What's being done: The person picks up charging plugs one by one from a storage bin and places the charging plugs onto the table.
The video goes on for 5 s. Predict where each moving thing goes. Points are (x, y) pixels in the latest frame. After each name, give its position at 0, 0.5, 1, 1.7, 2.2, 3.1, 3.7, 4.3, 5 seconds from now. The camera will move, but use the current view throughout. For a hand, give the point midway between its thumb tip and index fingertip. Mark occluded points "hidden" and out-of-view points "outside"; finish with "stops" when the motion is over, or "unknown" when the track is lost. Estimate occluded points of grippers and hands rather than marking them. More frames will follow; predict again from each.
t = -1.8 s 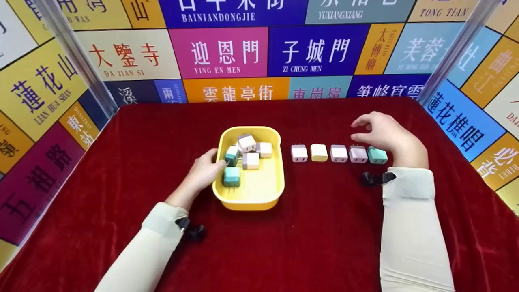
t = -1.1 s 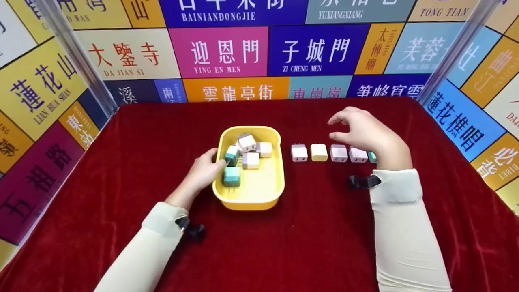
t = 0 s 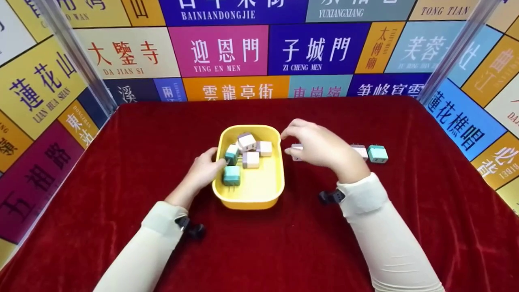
pink and lilac charging plug: (247, 141) (247, 141) (247, 141) (245, 143) (243, 146) (245, 147) (252, 146) (260, 151) (284, 158)
right hand: (289, 142) (270, 153) (264, 147) (252, 141) (249, 140) (249, 139) (254, 143) (260, 150) (282, 156)

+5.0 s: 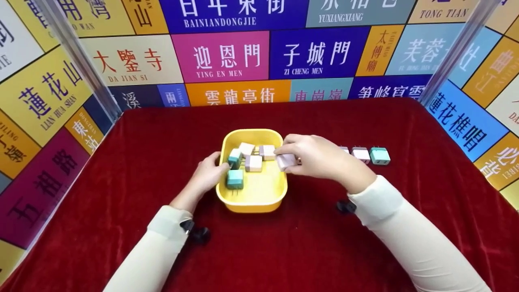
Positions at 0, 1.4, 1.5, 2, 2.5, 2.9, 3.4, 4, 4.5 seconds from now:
pink and lilac charging plug: (286, 161) (308, 173) stops
right hand: (284, 160) (308, 171) stops

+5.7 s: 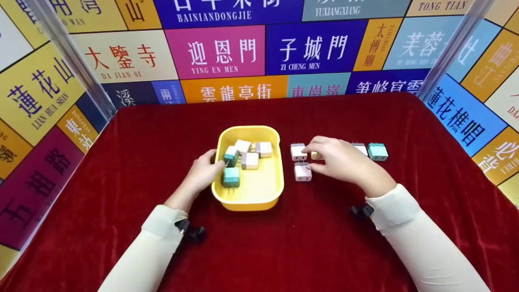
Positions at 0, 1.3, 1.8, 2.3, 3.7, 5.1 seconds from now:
pink and lilac charging plug: (250, 161) (250, 161) (250, 161) (250, 161) (248, 166) (253, 171)
right hand: (310, 157) (294, 164) (268, 161) (252, 159) (250, 162) (256, 168)

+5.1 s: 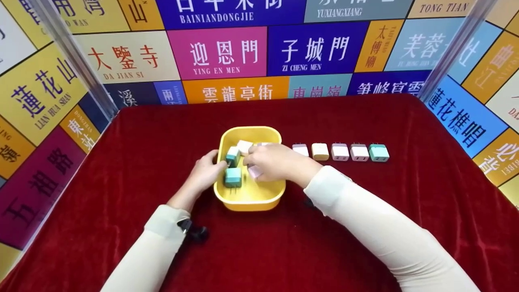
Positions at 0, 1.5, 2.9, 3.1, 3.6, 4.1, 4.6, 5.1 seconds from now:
pink and lilac charging plug: (255, 171) (287, 160) (325, 168) (326, 167) (326, 170) stops
right hand: (258, 169) (284, 159) (324, 166) stops

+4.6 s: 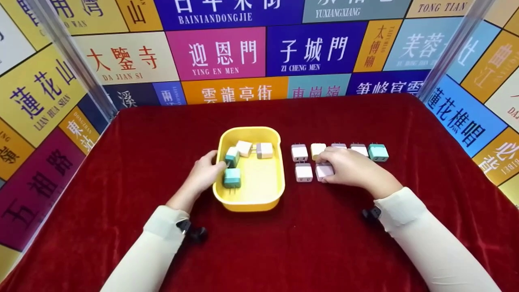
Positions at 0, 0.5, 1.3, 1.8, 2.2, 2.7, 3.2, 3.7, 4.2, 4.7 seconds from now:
right hand: (324, 168) (324, 168) (323, 168) (323, 167) (328, 167) (329, 164) (326, 162) (322, 163) (318, 160) (297, 166)

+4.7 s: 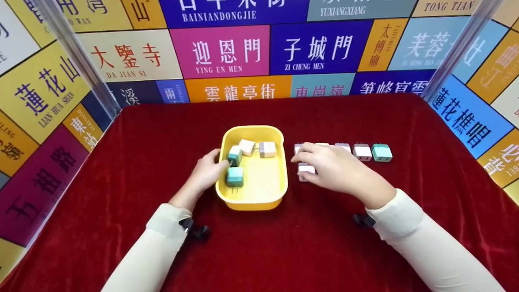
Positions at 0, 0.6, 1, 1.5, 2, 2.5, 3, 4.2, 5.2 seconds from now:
teal charging plug: (234, 176) (234, 176) (234, 176) (235, 180) (236, 182) (245, 182) (248, 185) (254, 184) (267, 167)
right hand: (300, 165) (273, 165) (252, 174) (245, 176) (245, 176) (251, 177) (253, 179) (258, 180) (267, 166)

